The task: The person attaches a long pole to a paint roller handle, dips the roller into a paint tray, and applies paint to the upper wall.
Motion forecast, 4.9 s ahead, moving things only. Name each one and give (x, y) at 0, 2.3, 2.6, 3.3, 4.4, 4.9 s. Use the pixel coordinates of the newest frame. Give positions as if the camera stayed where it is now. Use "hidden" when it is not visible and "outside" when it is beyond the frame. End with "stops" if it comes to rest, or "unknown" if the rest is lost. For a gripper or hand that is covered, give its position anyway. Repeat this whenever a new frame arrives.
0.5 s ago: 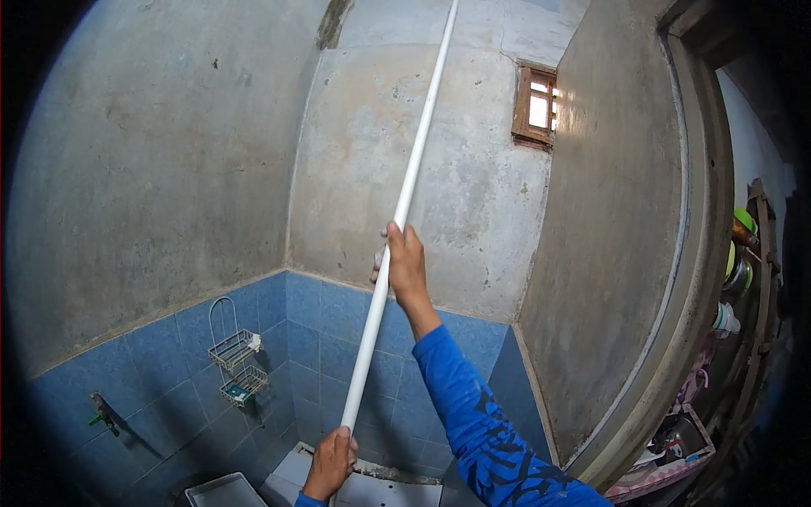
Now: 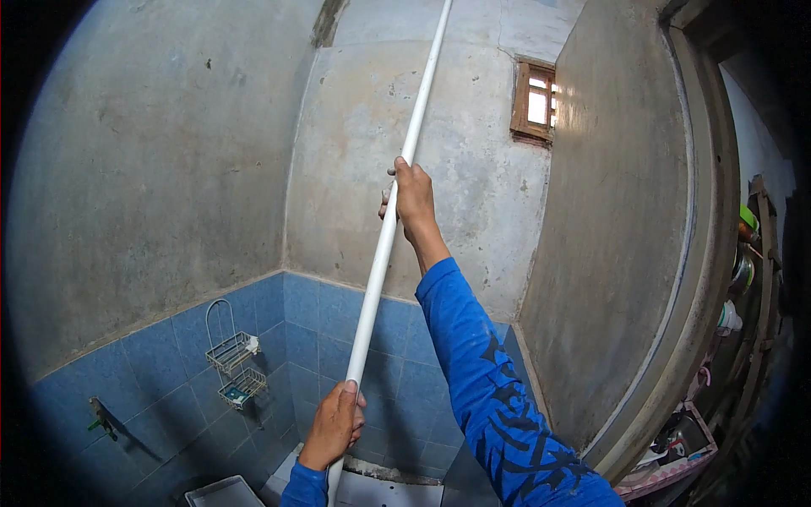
long white paint roller pole: (394, 203) hidden hidden (503, 225) (480, 263) hidden

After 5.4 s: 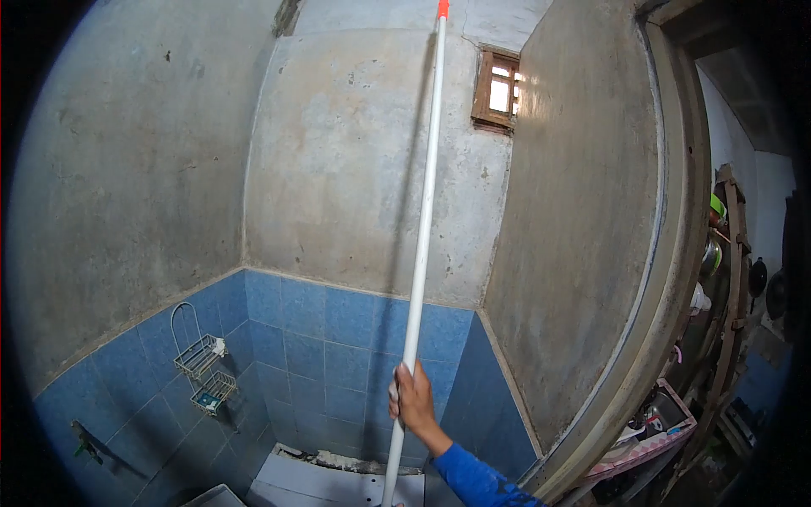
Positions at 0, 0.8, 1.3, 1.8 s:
long white paint roller pole: hidden (413, 193) (401, 253) (402, 266)

